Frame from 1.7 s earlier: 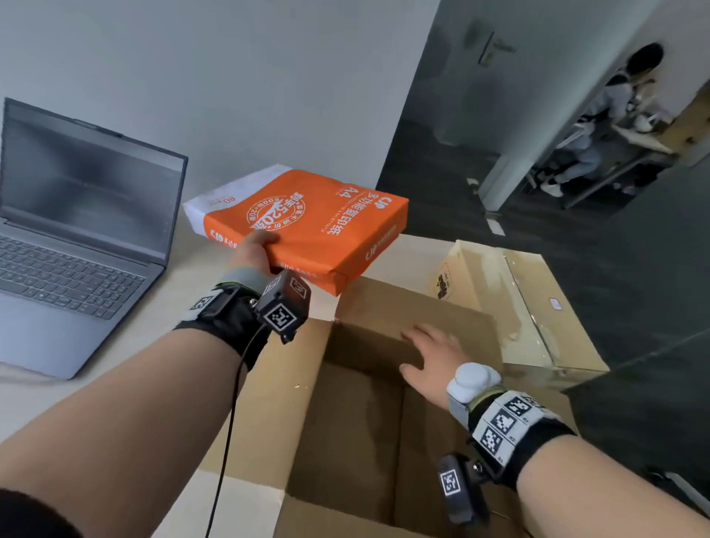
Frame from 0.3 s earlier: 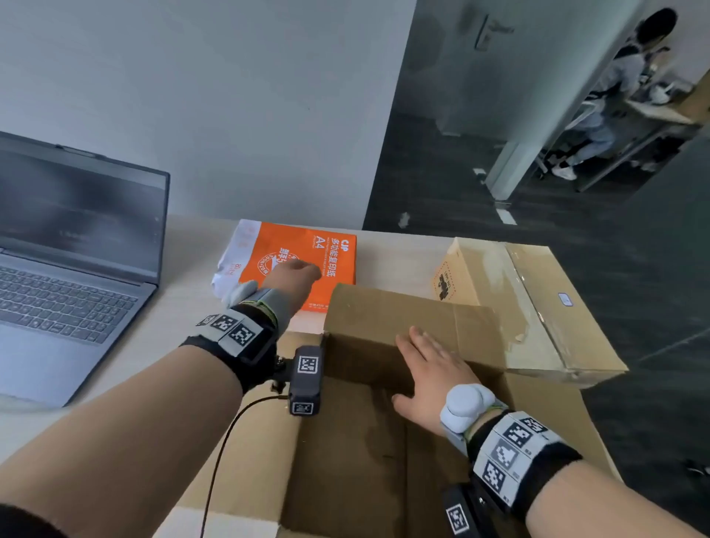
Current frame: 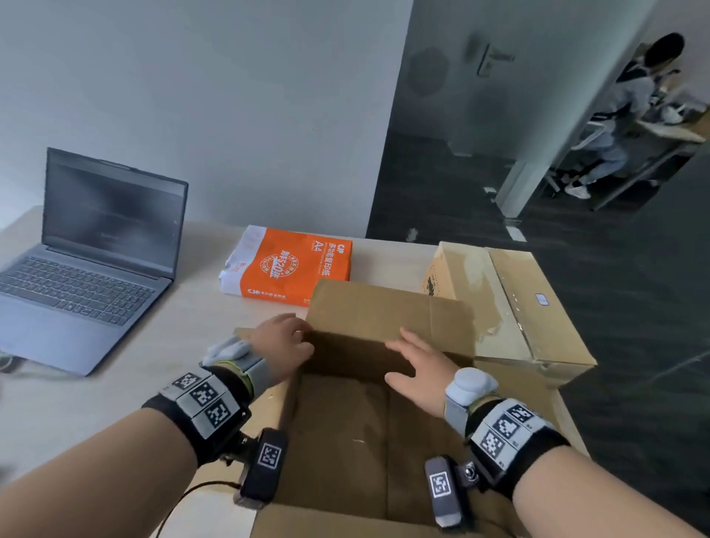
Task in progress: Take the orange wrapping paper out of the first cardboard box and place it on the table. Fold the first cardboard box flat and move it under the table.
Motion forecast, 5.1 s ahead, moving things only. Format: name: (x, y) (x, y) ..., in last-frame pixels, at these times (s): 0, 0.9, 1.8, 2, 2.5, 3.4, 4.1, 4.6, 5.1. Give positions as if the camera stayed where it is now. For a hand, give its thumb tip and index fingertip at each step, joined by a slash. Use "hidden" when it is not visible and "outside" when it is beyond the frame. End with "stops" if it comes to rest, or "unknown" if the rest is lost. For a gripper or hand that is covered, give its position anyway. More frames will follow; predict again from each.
PICO cardboard box: (383, 416) (353, 423) (360, 407) (360, 408) (345, 383) (357, 421) (347, 424) stops
small pink box cutter: hidden hidden hidden hidden hidden (213, 441) (227, 404) (209, 348) (270, 398)
left hand: (306, 343)/(308, 326) (258, 443)/(266, 442) outside/(260, 462) (254, 529)/(249, 453) (268, 511)/(224, 461) (247, 460)/(237, 463) (238, 413)/(227, 395) (222, 351)/(225, 340) (272, 395)/(272, 391)
right hand: (388, 373)/(386, 340) (508, 486)/(535, 499) (494, 486)/(486, 401) (491, 469)/(492, 395) (477, 446)/(482, 407) (434, 425)/(440, 370) (351, 403)/(358, 355) (329, 408)/(351, 359) (269, 396)/(280, 395)

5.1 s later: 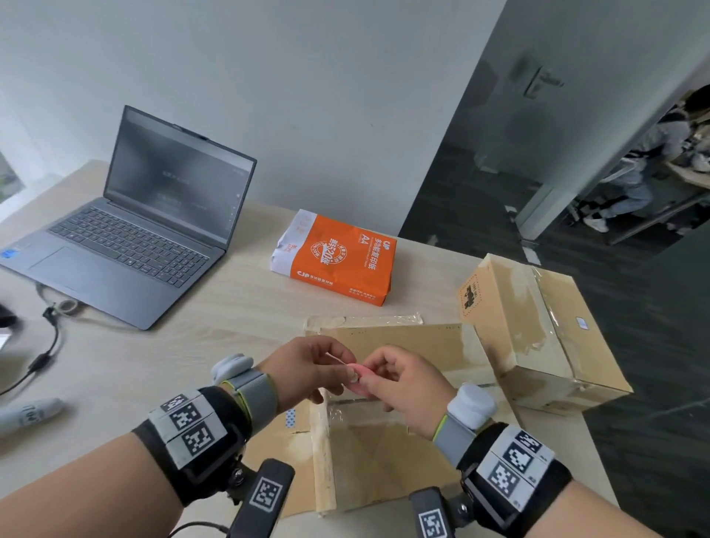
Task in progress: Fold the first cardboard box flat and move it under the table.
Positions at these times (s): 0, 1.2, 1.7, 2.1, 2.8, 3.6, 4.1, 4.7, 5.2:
small pink box cutter: (358, 375) (344, 396) (333, 400) (330, 401) (378, 397) (381, 397) (481, 387) (521, 383) (542, 387)
left hand: (351, 373)/(350, 370) (317, 409)/(304, 405) (315, 407)/(307, 402) (315, 405)/(300, 399) (321, 403)/(304, 407) (380, 398)/(346, 359) (362, 414)/(353, 369) (464, 404)/(456, 370) (516, 430)/(470, 381)
right hand: (353, 373)/(361, 374) (346, 396)/(333, 393) (334, 401)/(326, 398) (334, 401)/(327, 396) (385, 394)/(375, 393) (392, 396)/(379, 392) (489, 387)/(470, 386) (518, 383)/(511, 386) (526, 385)/(525, 387)

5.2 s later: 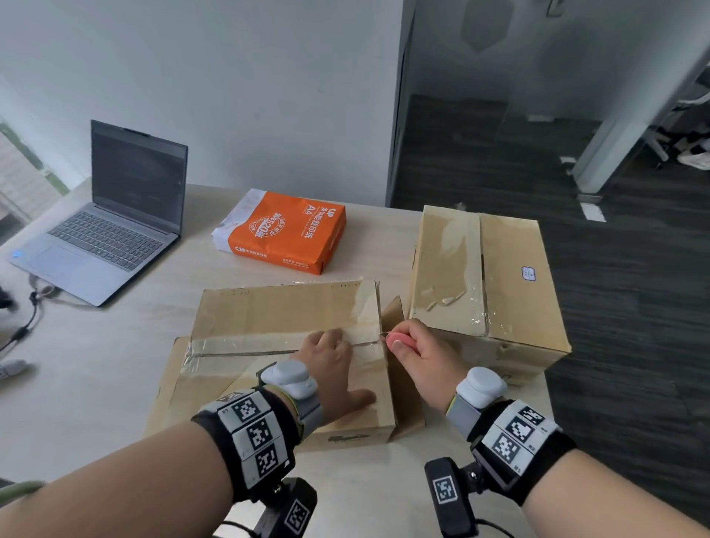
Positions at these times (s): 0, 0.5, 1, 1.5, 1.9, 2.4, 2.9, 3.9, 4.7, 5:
small pink box cutter: (399, 341) (373, 335) (333, 337) (349, 337) (390, 321) (388, 325) (386, 334) (382, 336) (375, 341) (369, 345)
left hand: (378, 388)/(348, 339) (351, 384)/(322, 335) (333, 386)/(316, 340) (333, 387)/(316, 342) (350, 381)/(351, 335) (381, 393)/(353, 347) (368, 387)/(343, 359) (365, 391)/(334, 367) (335, 355)/(302, 373) (313, 359)/(284, 375)
right hand: (392, 340)/(392, 342) (368, 339)/(360, 332) (332, 340)/(326, 338) (352, 340)/(346, 341) (378, 322)/(380, 321) (378, 320)/(381, 321) (373, 327)/(380, 331) (371, 333)/(375, 334) (364, 334)/(368, 336) (358, 338)/(364, 342)

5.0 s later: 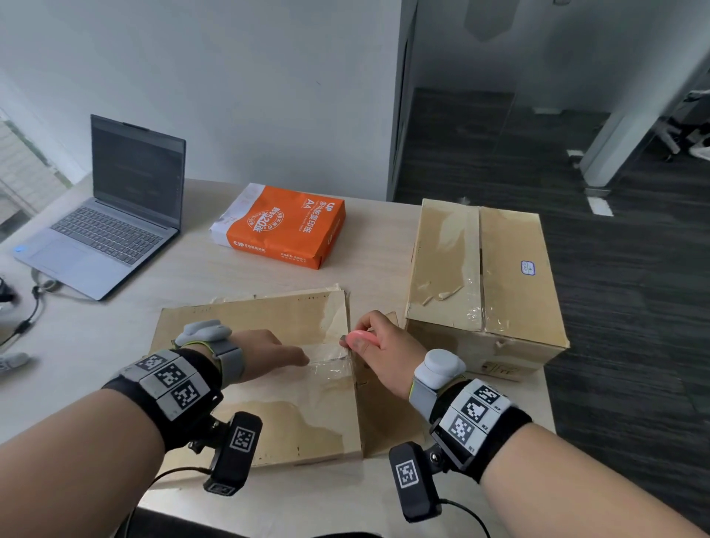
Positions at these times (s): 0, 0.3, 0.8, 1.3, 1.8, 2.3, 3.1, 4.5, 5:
PICO cardboard box: (261, 379) (261, 379) (261, 379) (261, 379) (261, 379) (261, 379) (261, 379) (261, 379) (160, 389)
small pink box cutter: (362, 339) (362, 338) (363, 334) (370, 347) (367, 349) (377, 350) (367, 331) (246, 357) (194, 394)
left hand: (307, 353)/(278, 369) (300, 345)/(273, 368) (316, 355)/(303, 366) (359, 388)/(338, 360) (352, 381)/(339, 360) (328, 355)/(330, 356) (327, 354)/(351, 321) (176, 385)/(197, 322) (175, 383)/(192, 308)
right hand: (351, 333)/(357, 336) (351, 331)/(356, 336) (353, 331)/(357, 333) (358, 347)/(359, 345) (354, 352)/(355, 353) (369, 354)/(370, 355) (356, 328)/(357, 330) (242, 352)/(259, 366) (204, 386)/(217, 398)

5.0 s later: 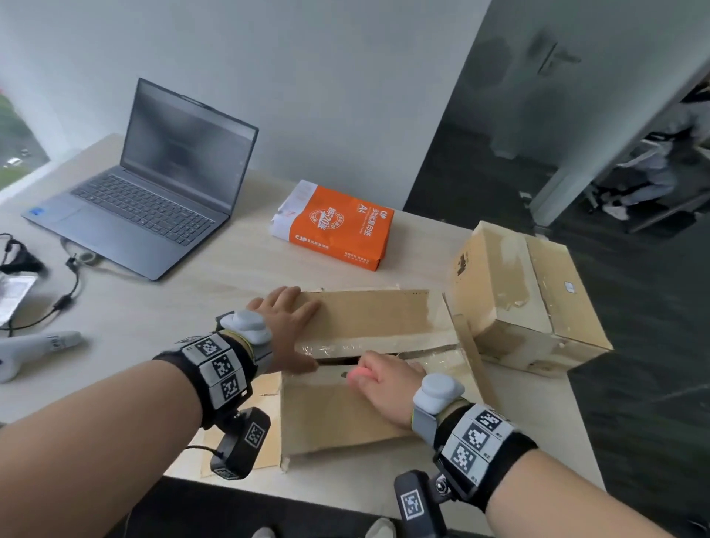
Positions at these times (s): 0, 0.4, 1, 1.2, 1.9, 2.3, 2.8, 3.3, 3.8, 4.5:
PICO cardboard box: (366, 368) (376, 369) (359, 346) (353, 358) (387, 376) (378, 357) (385, 357) (403, 367) (396, 396) (372, 373)
small pink box cutter: (361, 376) (378, 365) (435, 352) (450, 329) (464, 393) (489, 400) (535, 457) (520, 537) stops
left hand: (322, 367)/(317, 297) (335, 349)/(314, 311) (275, 261)/(275, 271) (243, 286)/(261, 260) (323, 336)/(323, 300) (392, 409)/(396, 351) (445, 448)/(431, 390) (445, 438)/(439, 389) (418, 451)/(378, 445) (347, 423)/(329, 413)
right hand: (356, 371)/(365, 382) (364, 363)/(375, 371) (424, 353)/(437, 360) (440, 326)/(453, 340) (458, 385)/(464, 404) (485, 396)/(479, 399) (538, 456)/(533, 451) (532, 496)/(528, 494) (490, 372)/(481, 373) (459, 369)/(443, 350)

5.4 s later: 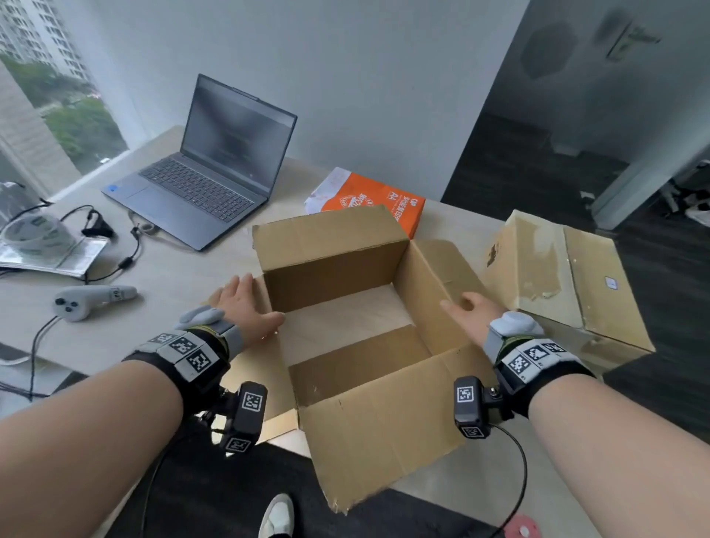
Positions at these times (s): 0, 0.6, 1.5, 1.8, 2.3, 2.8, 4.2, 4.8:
PICO cardboard box: (353, 338) (350, 326) (348, 288) (330, 317) (332, 328) (332, 323) outside outside
left hand: (280, 313)/(247, 274) (263, 245)/(261, 259) (216, 284)/(225, 287) (191, 284)/(209, 308) (229, 323)/(219, 319) (239, 311)/(212, 308) outside outside
right hand: (443, 303)/(465, 294) (452, 295)/(445, 291) (552, 229)/(526, 234) (465, 350)/(459, 349) (427, 372)/(443, 360) (449, 349)/(460, 357) outside outside

